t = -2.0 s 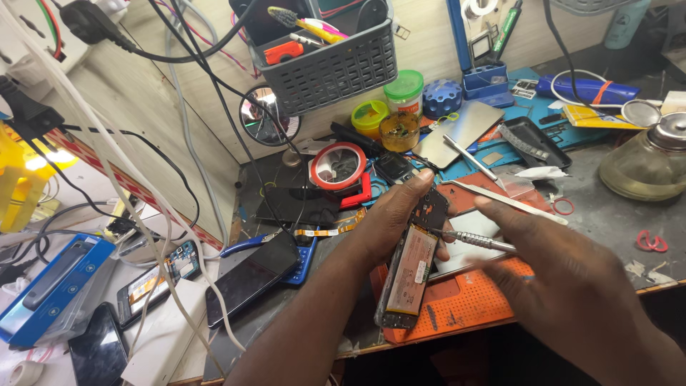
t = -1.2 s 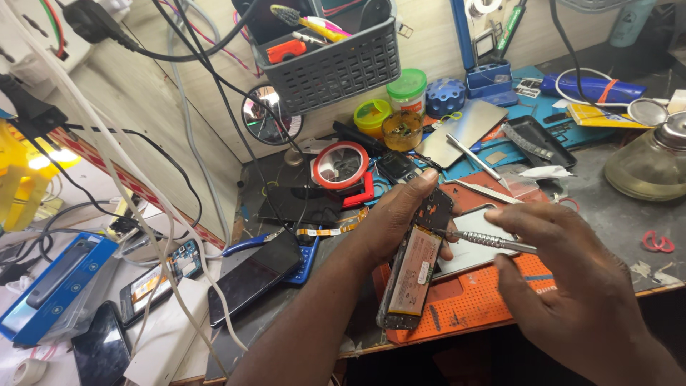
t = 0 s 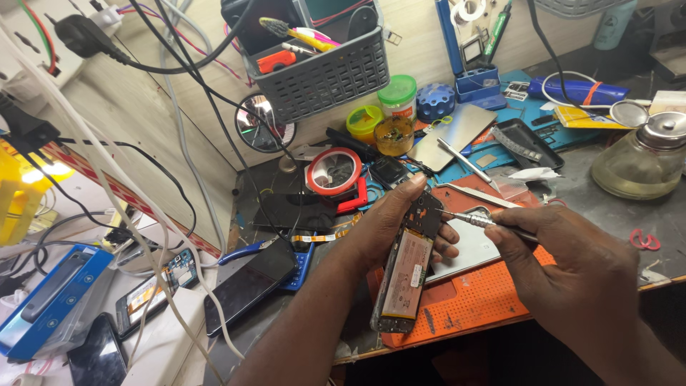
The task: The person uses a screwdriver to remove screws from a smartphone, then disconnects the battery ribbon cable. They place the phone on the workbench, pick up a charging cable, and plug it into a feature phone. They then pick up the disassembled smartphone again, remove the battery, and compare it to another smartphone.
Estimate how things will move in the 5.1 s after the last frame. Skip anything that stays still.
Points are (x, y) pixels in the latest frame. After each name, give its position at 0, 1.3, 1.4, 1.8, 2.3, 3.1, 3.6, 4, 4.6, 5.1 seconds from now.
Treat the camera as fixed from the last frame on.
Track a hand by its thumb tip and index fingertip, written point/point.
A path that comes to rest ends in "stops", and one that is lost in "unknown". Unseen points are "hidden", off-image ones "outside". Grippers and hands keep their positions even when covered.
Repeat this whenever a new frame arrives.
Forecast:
silver precision screwdriver: (499, 226) (492, 217) (488, 215) (494, 216) (495, 215) (509, 240) (508, 222) (508, 217) (501, 215) (500, 213)
right hand: (492, 233)/(503, 216) (481, 217)/(480, 181) (486, 231)/(486, 187) (484, 217)/(492, 184) (481, 236)/(496, 191) (506, 248)/(513, 232) (500, 229)/(511, 214) (498, 224)/(508, 210) (500, 229)/(499, 218) (498, 217)/(503, 178)

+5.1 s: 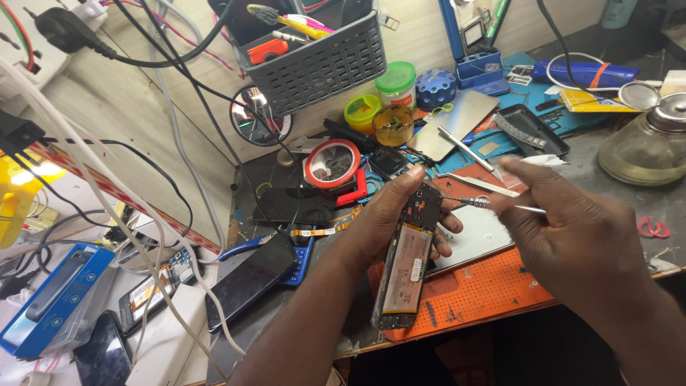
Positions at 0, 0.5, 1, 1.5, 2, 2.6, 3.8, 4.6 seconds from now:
silver precision screwdriver: (504, 205) (504, 201) (506, 202) (507, 206) (519, 223) (509, 214) (504, 210) (504, 209)
left hand: (413, 167)/(447, 206) (408, 166)/(448, 204) (408, 167)/(447, 205) (409, 167)/(449, 204) (415, 167)/(451, 190) (423, 175)/(462, 213) stops
right hand: (501, 209)/(507, 168) (498, 216)/(498, 176) (492, 208)/(501, 166) (499, 221)/(495, 182) (506, 231)/(510, 214) (504, 222)/(512, 206) (487, 234)/(507, 170) (499, 220)/(501, 182)

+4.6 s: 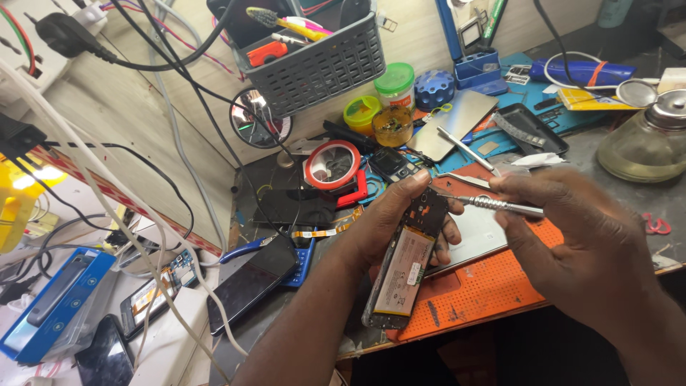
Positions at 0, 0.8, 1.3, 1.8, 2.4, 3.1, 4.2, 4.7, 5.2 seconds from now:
silver precision screwdriver: (501, 206) (519, 229) (506, 216) (504, 216) (498, 205) (503, 206) (504, 209) (521, 236) (492, 224)
right hand: (496, 216)/(497, 179) (517, 238)/(516, 220) (498, 225)/(505, 199) (481, 246)/(506, 191) (499, 223)/(490, 211) (498, 222)/(500, 182) (498, 217)/(506, 200) (519, 240)/(524, 226) (485, 229)/(496, 212)

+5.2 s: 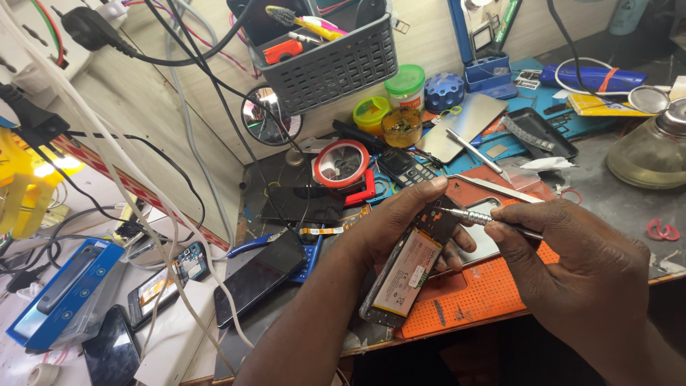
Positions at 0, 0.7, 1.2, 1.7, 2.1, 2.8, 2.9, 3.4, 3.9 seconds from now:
silver precision screwdriver: (502, 224) (496, 225) (500, 225) (503, 222) (505, 224) (526, 236) (534, 237) (496, 243) (492, 243)
left hand: (437, 178)/(466, 221) (433, 177)/(457, 208) (435, 178)/(463, 211) (435, 175)/(459, 213) (436, 175)/(458, 216) (437, 178)/(472, 218) (434, 176)/(468, 217) stops
right hand: (494, 229)/(506, 212) (483, 242)/(487, 203) (492, 240)/(492, 202) (497, 222)/(506, 186) (490, 230)/(496, 200) (525, 248)/(521, 233) (525, 242)/(528, 228) (489, 251)/(495, 231) (473, 254)/(487, 219)

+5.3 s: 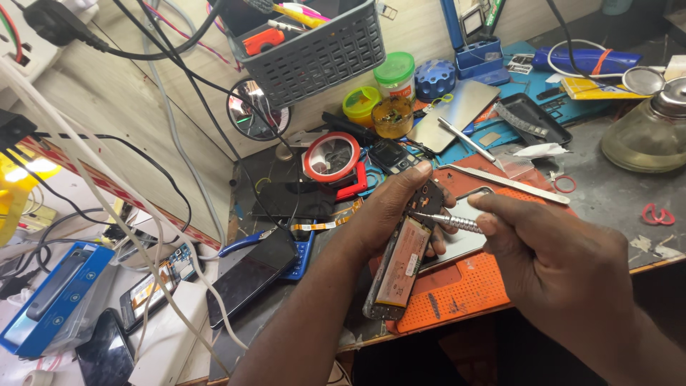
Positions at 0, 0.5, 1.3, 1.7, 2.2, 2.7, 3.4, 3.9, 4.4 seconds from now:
silver precision screwdriver: (478, 226) (486, 224) (516, 219) (501, 200) (501, 198) (494, 194) (498, 192) (506, 186) (529, 221)
left hand: (422, 163)/(449, 202) (422, 163)/(450, 201) (418, 161)/(454, 206) (419, 159)/(461, 207) (419, 159)/(458, 198) (420, 160)/(457, 200) (421, 157)/(457, 199) (421, 158)/(456, 198) (424, 160)/(466, 209)
right hand: (481, 223)/(480, 189) (477, 242)/(484, 206) (509, 225)/(520, 210) (485, 201)/(499, 186) (483, 219)/(493, 184) (489, 191)/(485, 153) (486, 188)/(492, 160) (486, 204)/(516, 161) (516, 233)/(516, 204)

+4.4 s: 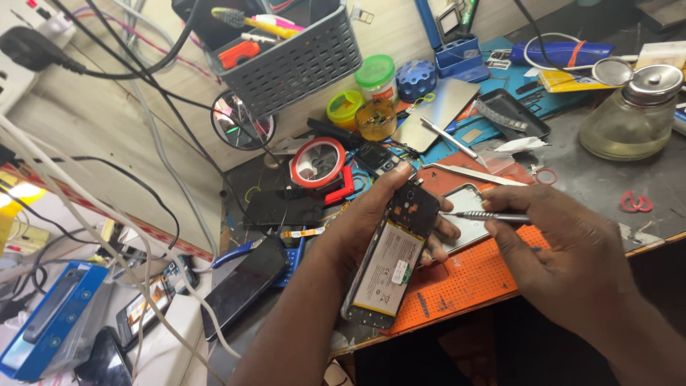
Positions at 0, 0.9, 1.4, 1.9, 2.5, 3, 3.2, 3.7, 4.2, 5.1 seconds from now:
opened smartphone with exposed battery: (391, 258) (383, 239) (383, 229) (387, 228) (393, 233) (379, 230) (379, 233) (381, 237) stops
silver precision screwdriver: (504, 217) (548, 195) (573, 182) (573, 182) (573, 182) (573, 182) (573, 182) (573, 182) (573, 182) hidden
black motherboard cover plate: (413, 208) (387, 185) (373, 175) (374, 179) (378, 181) (380, 178) (381, 181) (385, 185) (387, 185) (400, 191)
left hand: (402, 162)/(447, 208) (360, 142)/(410, 165) (342, 142)/(390, 155) (350, 143)/(392, 156) (354, 145)/(396, 159) (348, 139)/(389, 155) (353, 141)/(394, 159) (361, 145)/(403, 164) (361, 144)/(406, 165) (372, 147)/(411, 166)
right hand: (494, 229)/(493, 201) (469, 200)/(464, 153) (393, 199)/(368, 130) (394, 195)/(371, 146) (394, 196)/(376, 135) (412, 185)/(404, 116) (401, 197)/(389, 144) (402, 199)/(392, 155) (399, 210)/(398, 168) (411, 171)/(407, 175)

